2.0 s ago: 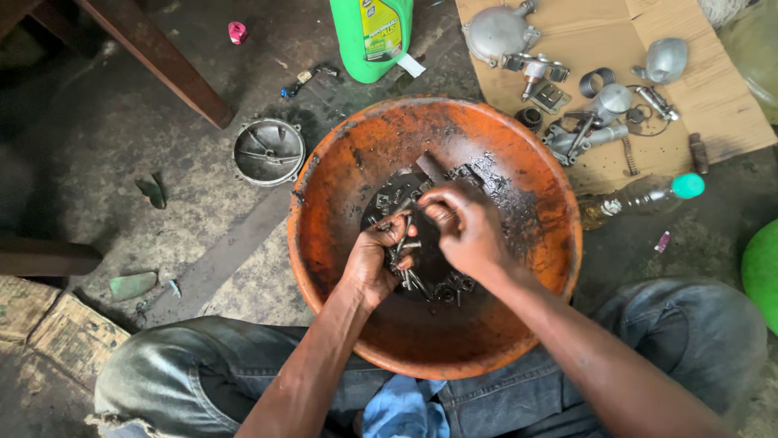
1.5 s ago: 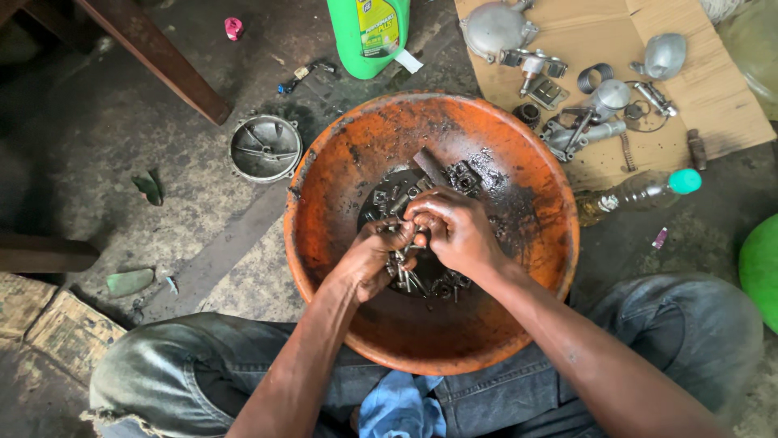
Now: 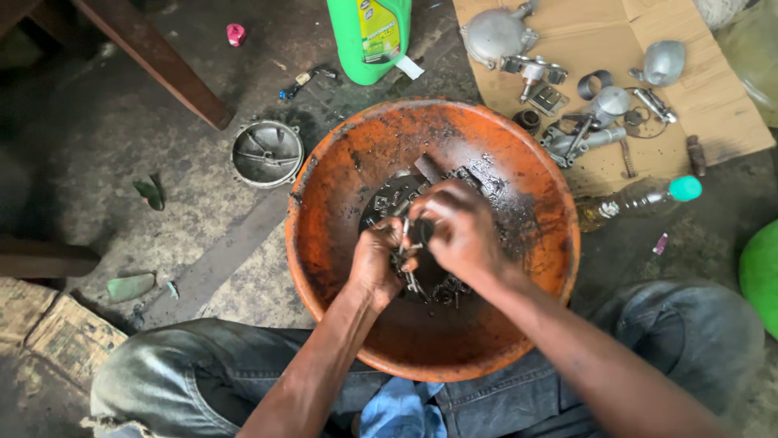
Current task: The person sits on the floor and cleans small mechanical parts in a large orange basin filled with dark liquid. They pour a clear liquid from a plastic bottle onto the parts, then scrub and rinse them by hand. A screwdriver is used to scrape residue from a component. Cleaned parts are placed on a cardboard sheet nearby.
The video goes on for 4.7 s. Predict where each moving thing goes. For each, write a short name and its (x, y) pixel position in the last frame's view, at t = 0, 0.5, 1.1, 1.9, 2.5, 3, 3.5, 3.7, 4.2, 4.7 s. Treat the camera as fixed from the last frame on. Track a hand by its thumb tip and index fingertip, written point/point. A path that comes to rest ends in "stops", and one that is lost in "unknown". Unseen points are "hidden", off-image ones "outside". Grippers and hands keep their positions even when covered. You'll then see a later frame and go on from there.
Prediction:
bunch of metal bolts: (404, 247) (398, 252) (399, 256) (386, 244) (386, 244) (390, 251) stops
left hand: (400, 226)/(401, 225) (402, 233)/(403, 229) (411, 238)/(415, 237) (375, 207)/(390, 204) (372, 196)/(390, 213) (392, 203)/(407, 227) (403, 220)/(407, 225) (404, 222)/(411, 228) (408, 234)/(412, 234) (412, 237)/(415, 238)
right hand: (438, 223)/(417, 215) (433, 230)/(415, 216) (458, 228)/(431, 228) (432, 229)/(417, 203) (412, 228)/(407, 213) (425, 216)/(420, 201) (437, 215)/(425, 191) (428, 226)/(409, 217) (453, 223)/(415, 215) (444, 226)/(422, 215)

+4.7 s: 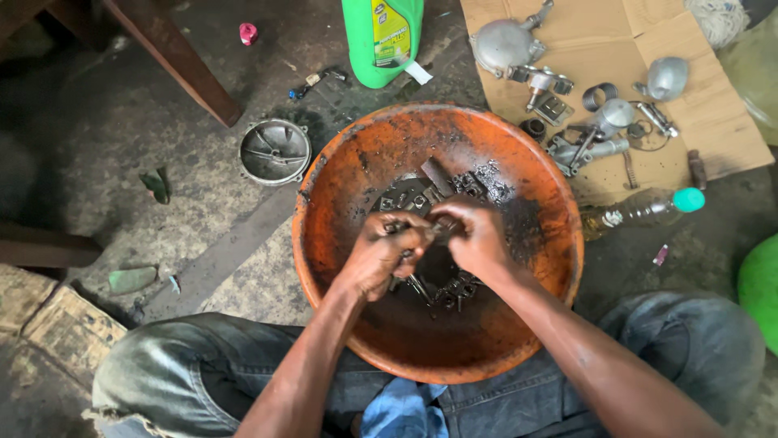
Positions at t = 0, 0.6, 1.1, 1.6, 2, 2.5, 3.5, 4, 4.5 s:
left hand: (426, 236)/(429, 237) (418, 235)/(420, 234) (419, 236)/(419, 238) (417, 233)/(423, 230) (416, 232)/(427, 233) (411, 225)/(420, 230) (414, 232)/(426, 236) stops
right hand: (455, 227)/(435, 215) (455, 224)/(438, 219) (469, 220)/(444, 211) (468, 217)/(447, 205) (467, 219)/(442, 211) (470, 220)/(443, 208) (461, 228)/(437, 214) (455, 270)/(444, 267) (468, 242)/(439, 223)

